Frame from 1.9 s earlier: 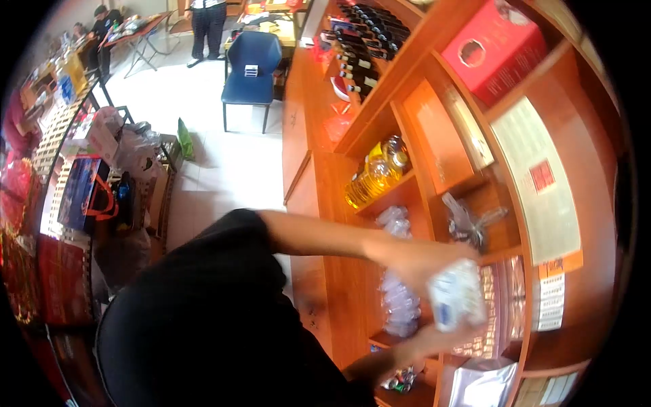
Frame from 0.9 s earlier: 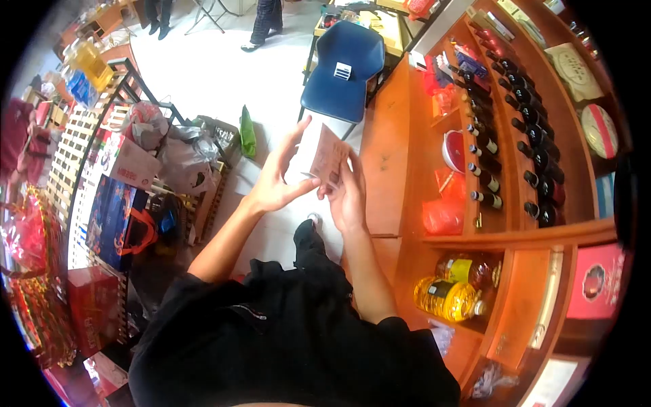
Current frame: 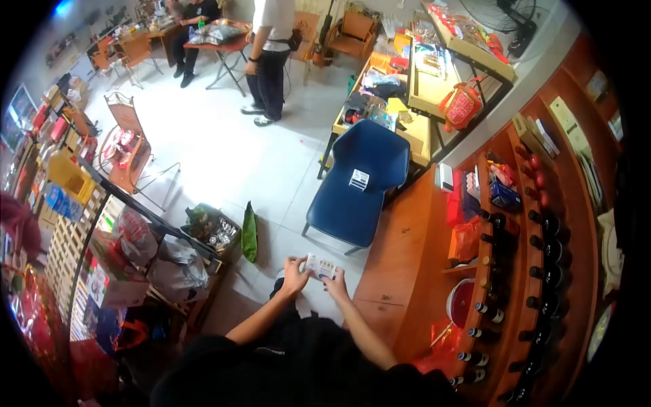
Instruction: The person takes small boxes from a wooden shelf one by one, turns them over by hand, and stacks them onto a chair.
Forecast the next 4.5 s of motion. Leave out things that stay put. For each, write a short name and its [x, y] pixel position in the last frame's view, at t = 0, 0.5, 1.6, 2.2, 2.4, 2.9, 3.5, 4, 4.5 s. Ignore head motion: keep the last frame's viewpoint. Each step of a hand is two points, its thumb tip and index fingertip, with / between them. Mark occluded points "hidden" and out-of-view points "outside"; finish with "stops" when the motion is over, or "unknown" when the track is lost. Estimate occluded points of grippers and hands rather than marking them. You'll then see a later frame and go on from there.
small white and blue soap box: [321, 268] [326, 224] [361, 174] stops
left hand: [309, 271]/[305, 257] [314, 229]/[312, 217] [356, 177]/[352, 172] [268, 247]/[267, 252] [250, 275]/[247, 275] [270, 220]/[269, 223] [310, 320]/[317, 321] [325, 378]/[319, 378] [289, 337]/[292, 334]
right hand: [323, 276]/[334, 267] [330, 235]/[339, 226] [363, 185]/[369, 178] [373, 235]/[373, 237] [368, 249]/[368, 252] [356, 250]/[356, 250] [331, 371]/[327, 368] [272, 406]/[270, 404] outside

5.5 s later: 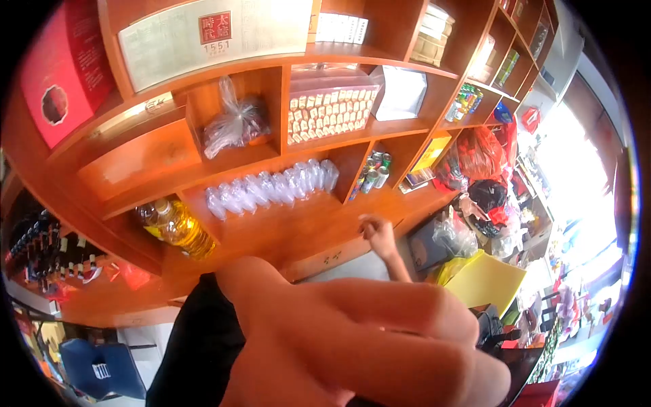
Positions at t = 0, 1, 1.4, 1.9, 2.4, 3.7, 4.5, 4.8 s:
small white and blue soap box: [361, 31] [382, 18] [399, 33] [313, 221] [264, 400] [140, 374] outside [116, 398]
left hand: outside/[458, 385] [364, 35]/[358, 19] [377, 41]/[367, 22] [299, 239]/[282, 241] outside/[254, 390] [146, 376]/[145, 387] outside [119, 403]/[121, 406]
right hand: [367, 225]/[361, 219] [372, 39]/[377, 25] [395, 66]/[406, 41] [324, 229]/[311, 202] [269, 382]/[249, 386] [141, 369]/[142, 365] [119, 404]/[125, 403] [113, 394]/[118, 392]

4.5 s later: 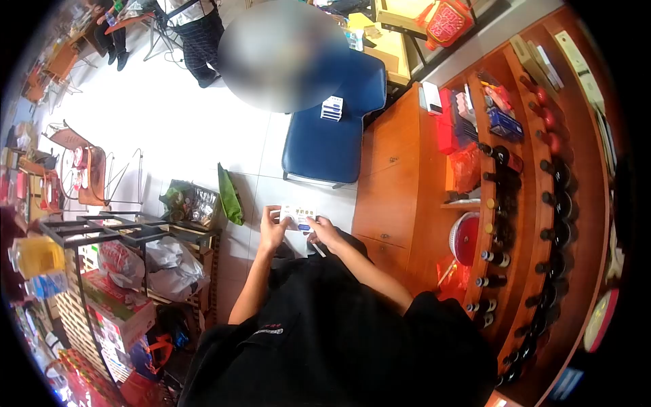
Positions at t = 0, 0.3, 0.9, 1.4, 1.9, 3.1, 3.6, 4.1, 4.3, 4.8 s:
small white and blue soap box: [298, 218] [307, 180] [334, 101] stops
left hand: [288, 219]/[280, 210] [300, 178]/[292, 172] [330, 102]/[321, 100] [286, 154]/[283, 163] [262, 180]/[258, 184] [197, 387]/[192, 372] unknown
right hand: [308, 219]/[306, 225] [316, 177]/[315, 184] [336, 101]/[339, 101] [371, 159]/[374, 160] [368, 174]/[366, 177] [362, 327]/[359, 327] [355, 369]/[356, 367] outside outside outside

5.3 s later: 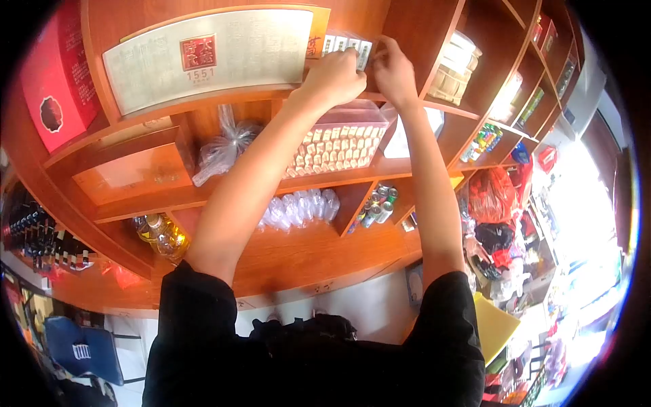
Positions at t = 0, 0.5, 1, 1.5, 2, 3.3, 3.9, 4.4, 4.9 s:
small white and blue soap box: [363, 55] [428, 71] [387, 121] [165, 378] outside [80, 388] [65, 361] [66, 353] [74, 350]
left hand: [358, 71]/[352, 59] [376, 75]/[366, 55] [357, 112]/[324, 96] [171, 354]/[159, 351] outside [90, 388]/[91, 389] [75, 365]/[77, 367] [75, 355]/[75, 359] [82, 358]/[89, 356]
right hand: [381, 57]/[379, 42] [394, 80]/[392, 55] [374, 122]/[374, 91] [179, 349]/[170, 336] outside [86, 379]/[88, 373] [77, 356]/[78, 355] [75, 350]/[74, 344] [74, 340]/[81, 343]

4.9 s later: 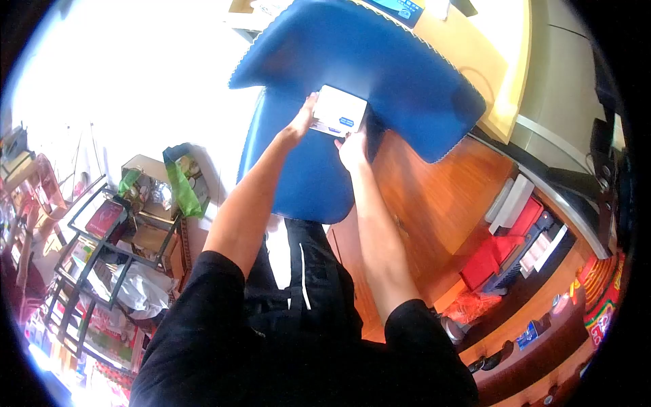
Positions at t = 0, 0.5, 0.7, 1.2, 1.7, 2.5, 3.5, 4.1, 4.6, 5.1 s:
left hand: [312, 95]/[315, 98] [317, 95]/[327, 100] [314, 98]/[314, 99] [203, 250]/[204, 254] [184, 279]/[192, 281] [302, 346]/[301, 342] [291, 374]/[291, 370] outside outside outside
right hand: [368, 116]/[352, 113] [362, 116]/[350, 114] [365, 121]/[350, 119] [343, 291]/[335, 292] [336, 329]/[329, 328] [315, 346]/[312, 344] [277, 382]/[278, 379] outside outside outside

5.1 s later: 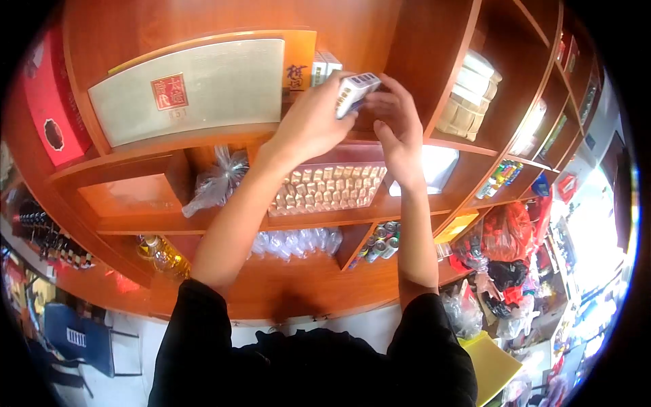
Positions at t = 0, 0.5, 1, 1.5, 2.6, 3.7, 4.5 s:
small white and blue soap box: [355, 94] [347, 237] [239, 398] outside [112, 371] hidden [62, 335]
left hand: [354, 113]/[351, 80] [321, 236]/[299, 217] [242, 393]/[242, 390] outside [111, 375]/[119, 375] unknown
right hand: [381, 125]/[382, 84] [339, 229]/[352, 177] [244, 384]/[236, 373] outside [118, 369]/[118, 366] unknown

